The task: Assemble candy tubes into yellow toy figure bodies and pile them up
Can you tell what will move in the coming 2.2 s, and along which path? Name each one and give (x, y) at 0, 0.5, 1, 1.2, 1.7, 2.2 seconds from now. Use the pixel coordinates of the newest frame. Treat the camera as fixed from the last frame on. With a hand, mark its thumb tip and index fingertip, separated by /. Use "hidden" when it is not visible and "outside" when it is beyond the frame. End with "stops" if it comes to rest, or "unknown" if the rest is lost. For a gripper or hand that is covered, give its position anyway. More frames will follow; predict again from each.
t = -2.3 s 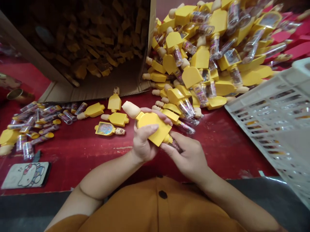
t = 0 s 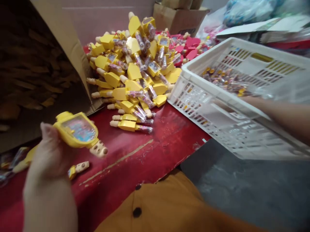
yellow toy figure body: (77, 130) (78, 132) (116, 157) (118, 158) (124, 163) (134, 155)
clear candy tube with yellow cap: hidden hidden (164, 132) (145, 148) (150, 150) (150, 152)
left hand: (39, 114)/(79, 116) (84, 132)/(92, 119) (127, 162)/(129, 146) (129, 167)/(130, 149) (137, 174)/(133, 163) (137, 157)/(135, 152)

